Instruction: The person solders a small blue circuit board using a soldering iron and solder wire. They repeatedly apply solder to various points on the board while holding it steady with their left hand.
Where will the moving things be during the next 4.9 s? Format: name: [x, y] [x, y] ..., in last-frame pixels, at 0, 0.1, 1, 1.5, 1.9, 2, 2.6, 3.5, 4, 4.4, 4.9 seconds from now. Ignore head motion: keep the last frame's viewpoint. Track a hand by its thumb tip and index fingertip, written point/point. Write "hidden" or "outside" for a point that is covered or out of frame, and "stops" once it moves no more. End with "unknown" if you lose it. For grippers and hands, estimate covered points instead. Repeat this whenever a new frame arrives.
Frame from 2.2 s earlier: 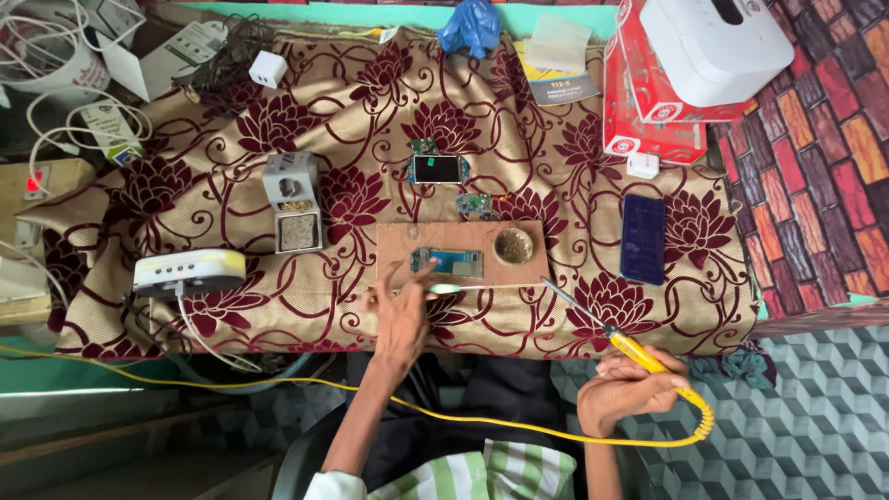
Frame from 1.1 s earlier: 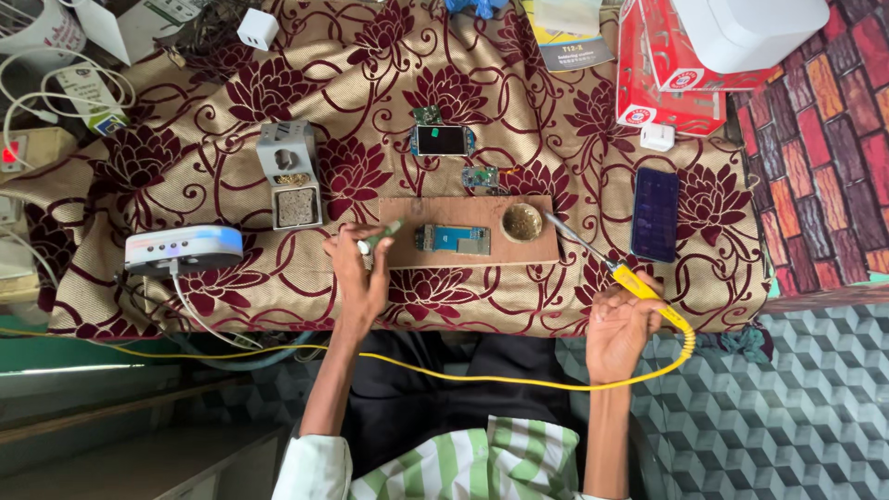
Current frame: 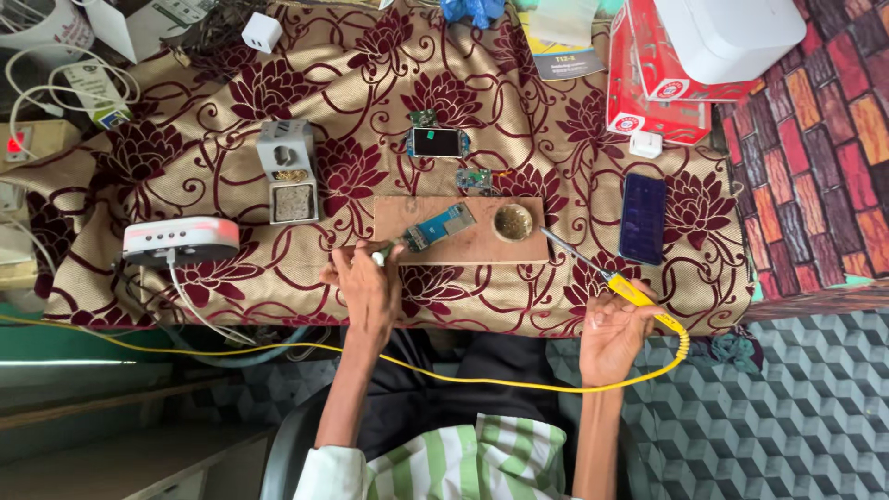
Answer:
yellow soldering iron: [618, 285] [618, 283] [624, 292] [603, 271] [595, 267] [595, 267] [609, 263] [604, 266] stops
long blue circuit board: [439, 228] [443, 225] [448, 233] [432, 246] stops
green and white screwdriver: [388, 253] [393, 258] [430, 232] [408, 269] [438, 281] [441, 279] [430, 268] [383, 236] [384, 248] [385, 252] [401, 252]
left hand: [397, 248]/[378, 249] [404, 259]/[386, 255] [437, 231]/[424, 214] [420, 262]/[409, 255] [450, 284]/[444, 272] [455, 281]/[444, 270] [444, 270]/[436, 262] [384, 236]/[373, 235] [389, 246]/[378, 239] [392, 246]/[378, 235] [403, 247]/[389, 245]
right hand: [662, 311]/[639, 284] [660, 311]/[640, 282] [670, 320]/[644, 293] [651, 297]/[621, 269] [638, 288]/[609, 263] [640, 285]/[606, 263] [655, 281]/[622, 262] [651, 288]/[617, 262] stops

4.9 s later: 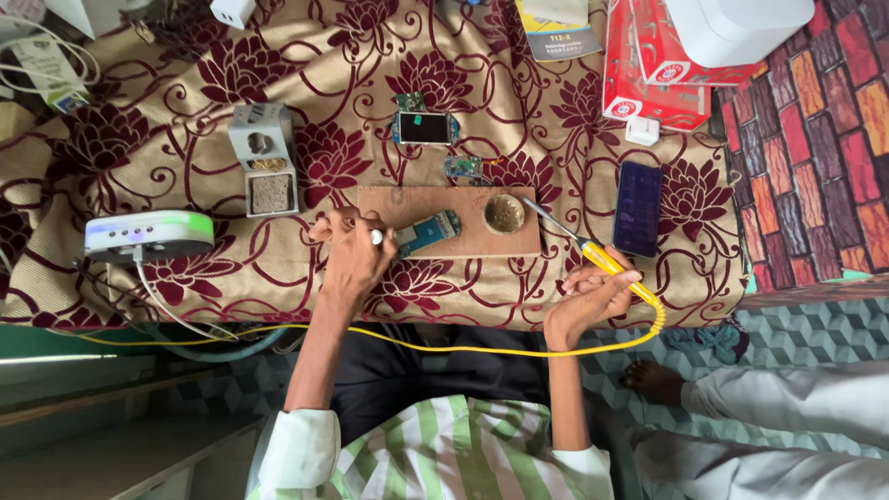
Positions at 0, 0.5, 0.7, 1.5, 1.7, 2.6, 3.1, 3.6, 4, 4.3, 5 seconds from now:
yellow soldering iron: [592, 251] [590, 254] [590, 257] [586, 260] [585, 260] [562, 255] [552, 254] [585, 262] [550, 277] [546, 271] [539, 277]
green and white screwdriver: [386, 239] [378, 252] [385, 268] [380, 255] [371, 242] [381, 238] [385, 242] [386, 248] stops
left hand: [389, 234]/[374, 231] [372, 262]/[361, 248] [376, 277]/[377, 266] [382, 251]/[372, 253] [368, 239]/[369, 235] [387, 236]/[389, 234] [391, 238]/[389, 234] [393, 245]/[390, 239] stops
right hand: [639, 279]/[607, 250] [637, 284]/[607, 253] [634, 286]/[606, 254] [633, 286]/[601, 259] [632, 285]/[602, 258] [600, 270]/[572, 255] [584, 264]/[560, 252] [622, 278]/[592, 264] [584, 283]/[559, 276] [579, 266]/[552, 272] [562, 272]/[546, 276]

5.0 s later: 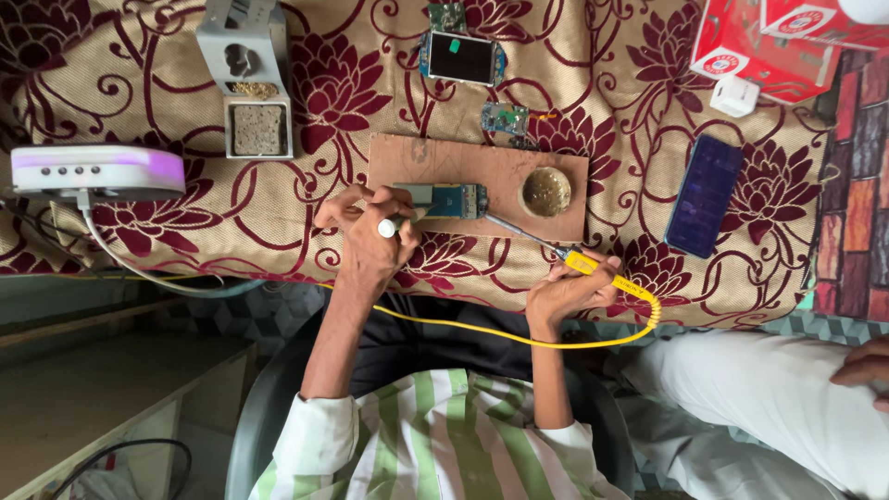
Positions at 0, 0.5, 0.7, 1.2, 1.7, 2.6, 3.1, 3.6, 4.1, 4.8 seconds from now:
yellow soldering iron: [576, 261] [575, 263] [572, 262] [588, 266] [568, 269] [553, 288] [517, 306] [509, 305] [613, 293] [621, 268]
green and white screwdriver: [403, 221] [404, 225] [401, 224] [407, 222] [404, 226] [406, 222] [406, 218] [404, 220] [394, 208] [387, 205]
left hand: [408, 213]/[404, 212] [411, 219]/[403, 216] [411, 222]/[408, 217] [413, 222]/[411, 215] [412, 221]/[409, 216] [415, 220]/[410, 214] [412, 220]/[406, 214] [414, 222]/[409, 216] [403, 204]/[399, 199] [387, 199]/[386, 192]
right hand: [605, 262]/[584, 263] [604, 263]/[584, 265] [606, 263]/[588, 265] [628, 264]/[595, 267] [613, 271]/[586, 269] [585, 289]/[567, 283] [530, 322]/[527, 299] [522, 313]/[516, 296] [650, 333]/[627, 302] [667, 294]/[636, 262]

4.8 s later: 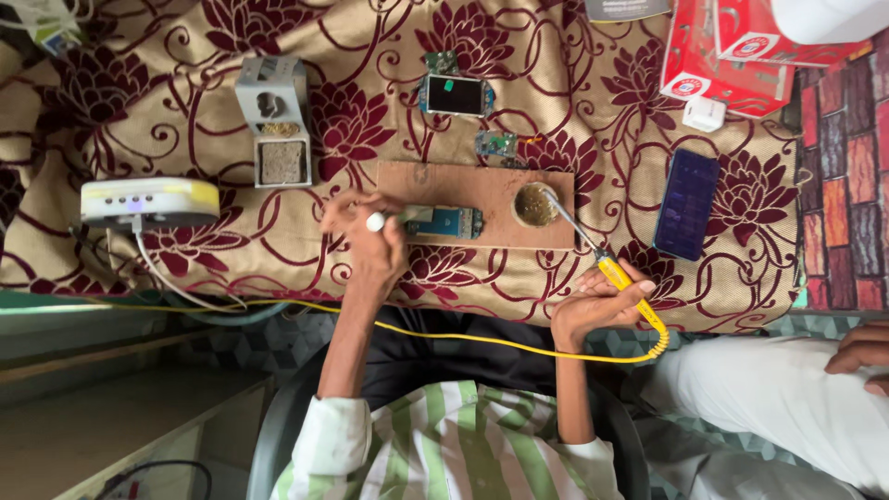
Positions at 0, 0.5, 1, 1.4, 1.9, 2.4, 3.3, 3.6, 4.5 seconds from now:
yellow soldering iron: [608, 268] [603, 251] [607, 259] [607, 254] [587, 251] [593, 260] [555, 252] [551, 239] [542, 216]
green and white screwdriver: [392, 218] [385, 227] [395, 225] [399, 235] [396, 230] [399, 231] [407, 240] [408, 238] [393, 227]
left hand: [392, 212]/[391, 207] [390, 221]/[389, 214] [405, 222]/[398, 217] [407, 229]/[400, 226] [404, 226]/[397, 222] [406, 226]/[401, 223] [417, 232]/[411, 230] [417, 236]/[412, 231] [399, 227]/[399, 219]
right hand: [651, 288]/[622, 262] [648, 269]/[617, 248] [650, 265]/[621, 259] [656, 265]/[612, 257] [628, 252]/[599, 251] [646, 261]/[606, 262] [595, 248]/[565, 251] [591, 228]/[560, 234] [559, 203]/[553, 221]

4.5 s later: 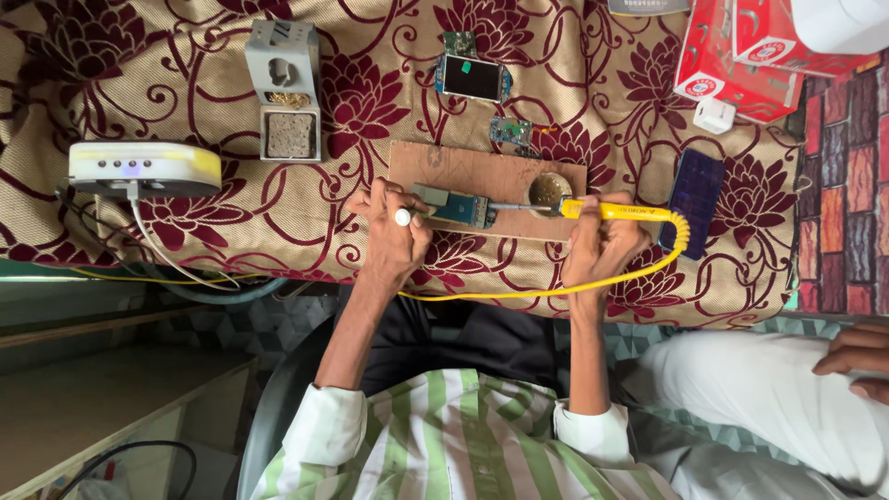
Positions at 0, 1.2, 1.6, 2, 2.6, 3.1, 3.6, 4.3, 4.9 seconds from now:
yellow soldering iron: [572, 208] [575, 216] [575, 218] [580, 219] [575, 217] [574, 220] [574, 222] [597, 241] [580, 248]
green and white screwdriver: [414, 214] [354, 206] [349, 201] [392, 186] [393, 187] [403, 191] [400, 208] [404, 211] [410, 215]
left hand: [420, 214]/[420, 206] [370, 231]/[374, 196] [372, 206]/[368, 189] [384, 187]/[394, 180] [384, 188]/[397, 179] [403, 185]/[410, 189] [402, 214]/[405, 200] [410, 210]/[407, 197] [413, 211]/[421, 206]
right hand: [591, 196]/[582, 214] [597, 201]/[590, 227] [595, 202]/[592, 231] [598, 205]/[593, 233] [591, 203]/[590, 235] [589, 205]/[590, 239] [590, 214]/[587, 239] [631, 247]/[609, 240] [622, 247]/[594, 246]

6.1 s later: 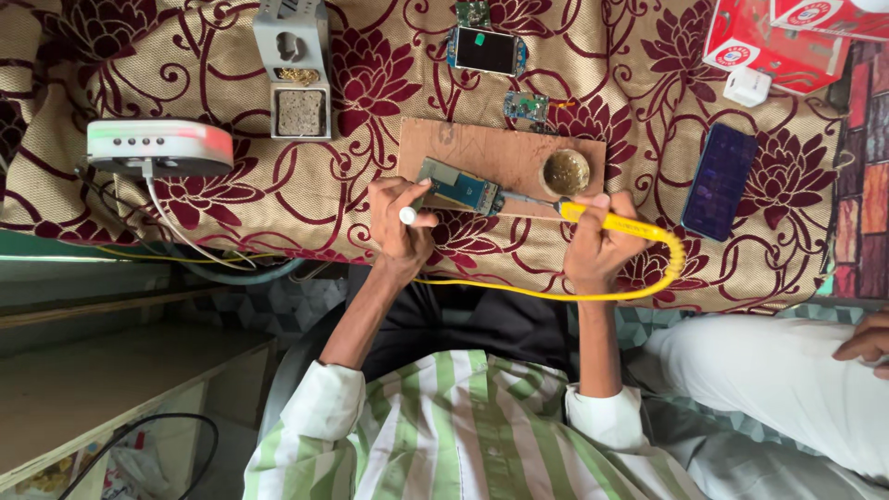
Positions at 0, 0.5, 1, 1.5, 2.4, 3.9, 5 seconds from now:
yellow soldering iron: [572, 211] [557, 196] [544, 185] [547, 186] [552, 188] [537, 172] [547, 169]
green and white screwdriver: [415, 207] [429, 221] [439, 223] [452, 224] [456, 228] [384, 171] [391, 168]
left hand: [440, 203]/[423, 181] [448, 220]/[437, 196] [444, 214]/[444, 201] [462, 218]/[464, 207] [466, 223]/[466, 228] [382, 166]/[394, 152] [383, 170]/[403, 154]
right hand: [599, 199]/[589, 216] [579, 175]/[569, 190] [551, 165]/[552, 179] [555, 169]/[554, 180] [558, 168]/[556, 172] [535, 150]/[550, 175] [544, 148]/[555, 171]

